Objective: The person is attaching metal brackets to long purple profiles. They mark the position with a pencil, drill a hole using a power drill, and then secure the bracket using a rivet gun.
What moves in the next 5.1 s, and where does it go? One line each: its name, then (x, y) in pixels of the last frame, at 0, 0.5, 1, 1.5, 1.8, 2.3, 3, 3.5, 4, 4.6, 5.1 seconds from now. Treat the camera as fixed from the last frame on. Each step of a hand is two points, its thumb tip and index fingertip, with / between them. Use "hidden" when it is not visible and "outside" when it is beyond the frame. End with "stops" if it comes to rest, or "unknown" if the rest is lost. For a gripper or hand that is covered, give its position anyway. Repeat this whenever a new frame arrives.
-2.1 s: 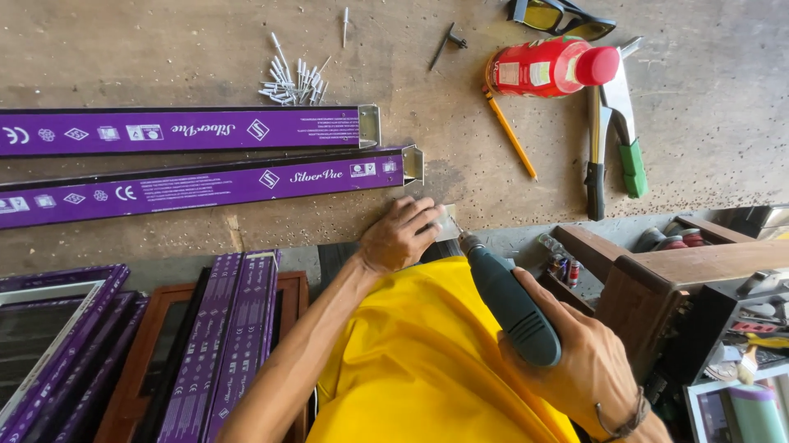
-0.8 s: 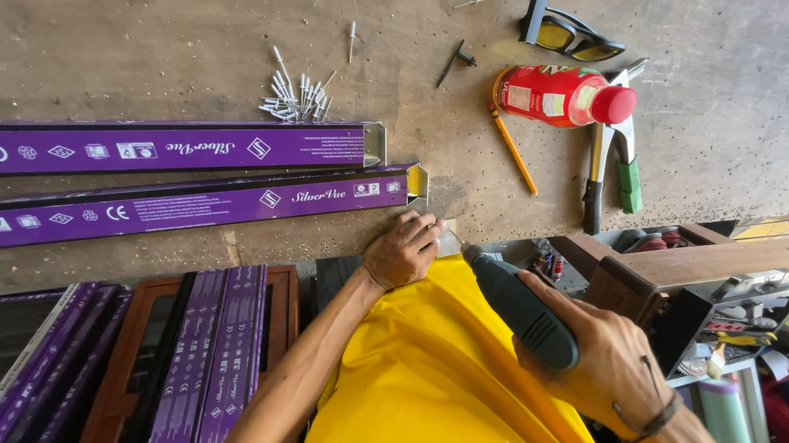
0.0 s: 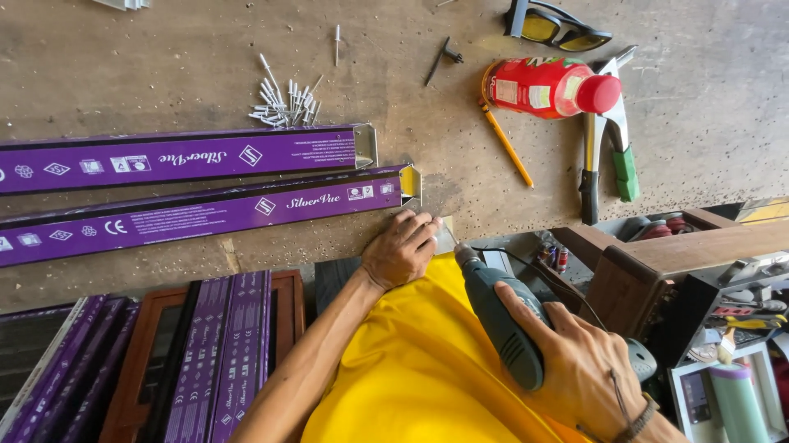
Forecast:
dark teal power drill: (503, 317) (507, 315) (505, 316) (507, 315) (510, 317) (520, 321) (591, 359) (557, 366) (553, 346) (522, 335) (508, 334)
left hand: (433, 243)/(433, 238) (434, 244)/(434, 238) (433, 245)/(435, 236) (434, 245)/(435, 238) (438, 247)/(435, 238) (437, 245)/(436, 236) (523, 298)/(547, 277) (534, 278)/(528, 301) (433, 233)/(427, 219) (435, 270)/(432, 245) (425, 250)/(429, 241)
right hand: (507, 360)/(502, 280) (514, 357)/(500, 280) (527, 364)/(494, 280) (525, 368)/(492, 282) (531, 373)/(492, 283) (543, 364)/(518, 288) (574, 391)/(606, 328) (559, 396)/(572, 349) (545, 386)/(565, 316) (522, 373)/(532, 308) (510, 371)/(517, 308)

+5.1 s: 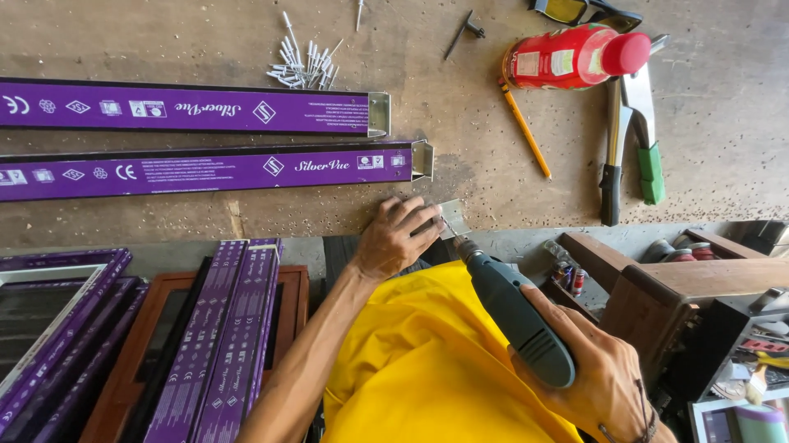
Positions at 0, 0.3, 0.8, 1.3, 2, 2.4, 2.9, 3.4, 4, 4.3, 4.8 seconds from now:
dark teal power drill: (518, 315) (517, 315) (514, 317) (512, 317) (514, 304) (517, 302) (519, 309) (512, 320) (512, 319) (506, 311) (505, 302)
right hand: (517, 356)/(530, 287) (512, 356)/(526, 286) (504, 355)/(520, 286) (506, 354)/(519, 287) (507, 343)/(496, 257) (506, 341)/(494, 250) (502, 339)/(500, 255) (503, 353)/(503, 267) (517, 352)/(503, 272) (511, 346)/(498, 264) (519, 351)/(491, 258)

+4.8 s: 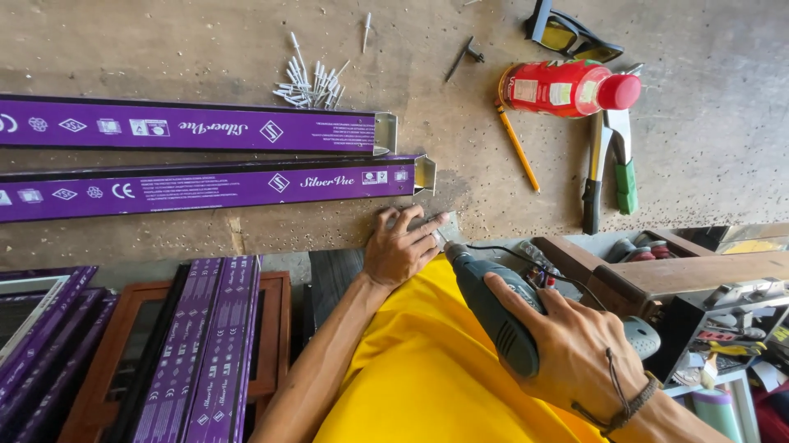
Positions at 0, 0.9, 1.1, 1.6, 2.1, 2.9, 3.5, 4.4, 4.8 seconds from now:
dark teal power drill: (497, 310) (708, 248) (704, 166) stops
small metal angle bracket: (449, 229) (458, 234) (459, 245) (482, 235) (457, 201) (428, 193) stops
long purple profile: (216, 188) (216, 188) (216, 188) (216, 188) (25, 213) (21, 211) (49, 211) outside outside
left hand: (440, 244)/(440, 232) (450, 245)/(445, 246) (454, 258)/(441, 264) (488, 250)/(468, 251) (388, 215)/(398, 169) (371, 206)/(408, 168) (376, 200)/(421, 179) (400, 195)/(413, 192) (416, 183)/(414, 187)
right hand: (518, 360)/(490, 273) (749, 295)/(786, 247) (706, 207)/(781, 184) (707, 180)/(765, 172) (442, 231)/(486, 182) (421, 210)/(434, 192) (421, 212)/(423, 213) (417, 223)/(428, 216) (425, 108)/(426, 92)

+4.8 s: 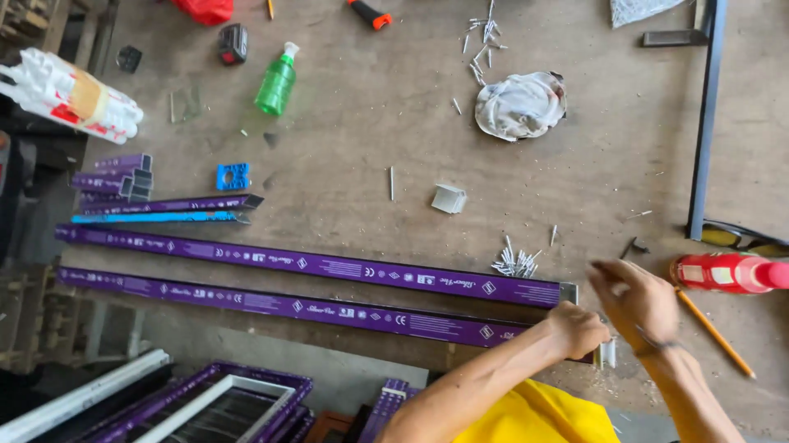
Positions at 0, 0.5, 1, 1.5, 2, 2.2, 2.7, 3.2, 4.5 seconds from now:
long purple profile: (314, 309) (331, 306) (310, 303) (305, 307) (358, 309) (364, 310) (364, 309) (364, 308) (380, 303)
silver blind rivet: hidden hidden hidden hidden (612, 374) (595, 363) hidden hidden hidden
left hand: (591, 339)/(590, 342) (610, 337)/(599, 337) (502, 233)/(499, 235) (498, 234)/(498, 236) (561, 345)/(589, 338) (559, 345)/(589, 338) (568, 335)/(591, 337) (568, 337)/(591, 341) (574, 331)/(583, 337)
right hand: (591, 274)/(591, 265) (520, 241)/(524, 241) (513, 236)/(513, 228) (416, 235)/(401, 192) (607, 373)/(607, 369) (591, 369)/(591, 366) (582, 353)/(588, 355) (581, 350)/(588, 356) outside

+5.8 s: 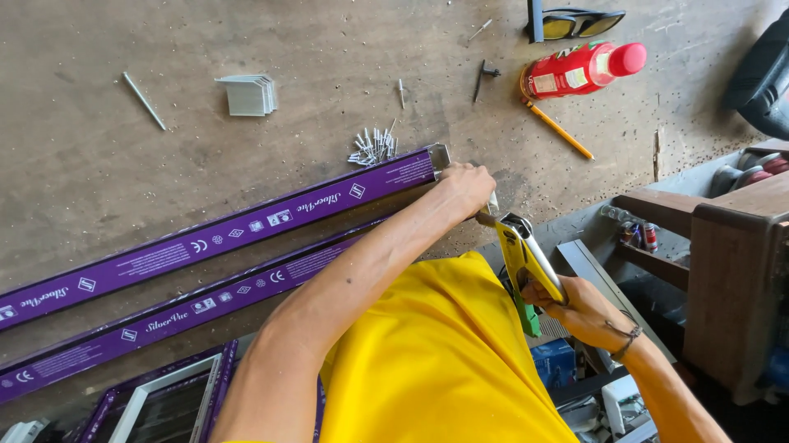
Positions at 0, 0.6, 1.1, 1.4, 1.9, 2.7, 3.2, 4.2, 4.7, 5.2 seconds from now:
small metal angle bracket: (493, 203) (490, 197) (486, 205) (483, 205) (480, 202) (477, 208) (478, 211) (477, 213) hidden hidden
rivet gun with green and black grips: (528, 265) (516, 252) (504, 259) (500, 258) (496, 259) (498, 256) (486, 258) (495, 252) (489, 247) (501, 247)
long purple profile: (222, 299) (223, 290) (238, 290) (234, 301) (395, 253) (370, 248) (359, 238) (346, 241) (348, 239) (341, 235)
left hand: (478, 186)/(478, 196) (475, 185)/(476, 198) (473, 188)/(473, 199) (475, 188)/(473, 203) (471, 191)/(468, 195) (471, 189)/(460, 193) (476, 189)/(465, 194) (476, 192)/(468, 195) (477, 195)/(466, 200) (473, 198)/(463, 203)
right hand: (545, 312)/(532, 302) (531, 315)/(518, 280) (508, 292)/(510, 254) (493, 290)/(501, 261) (485, 289)/(495, 266) (472, 285)/(489, 280) (462, 286)/(479, 280) (481, 287)/(492, 271) (473, 273)/(490, 269) (504, 300)/(495, 274)

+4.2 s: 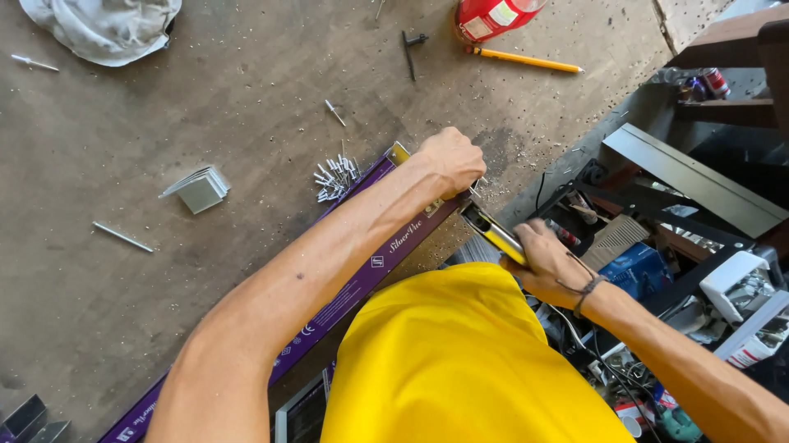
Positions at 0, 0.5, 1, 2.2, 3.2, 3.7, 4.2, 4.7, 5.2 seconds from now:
rivet gun with green and black grips: (499, 236) (494, 231) (502, 234) (497, 235) (503, 236) (613, 248) (734, 249) (704, 245) (694, 246)
long purple profile: (333, 310) (337, 303) (330, 301) (338, 304) (383, 360) stops
silver blind rivet: (334, 112) (334, 112) (334, 112) (334, 112) (334, 112) (334, 112) (334, 112) (334, 112) (386, 108)
left hand: (463, 170)/(458, 174) (466, 171)/(459, 178) (464, 175)/(456, 182) (460, 178)/(459, 182) (445, 182)/(450, 156) (323, 172)/(317, 158) (322, 102)/(325, 112) (323, 118)/(324, 90) (380, 108)/(389, 105)
right hand: (504, 268)/(511, 245) (493, 253)/(509, 242) (532, 276)/(515, 248) (506, 261)/(512, 247) (506, 264)/(516, 239) (612, 272)/(617, 259) (716, 282)/(695, 249) (710, 277)/(653, 244) (698, 268)/(639, 241)

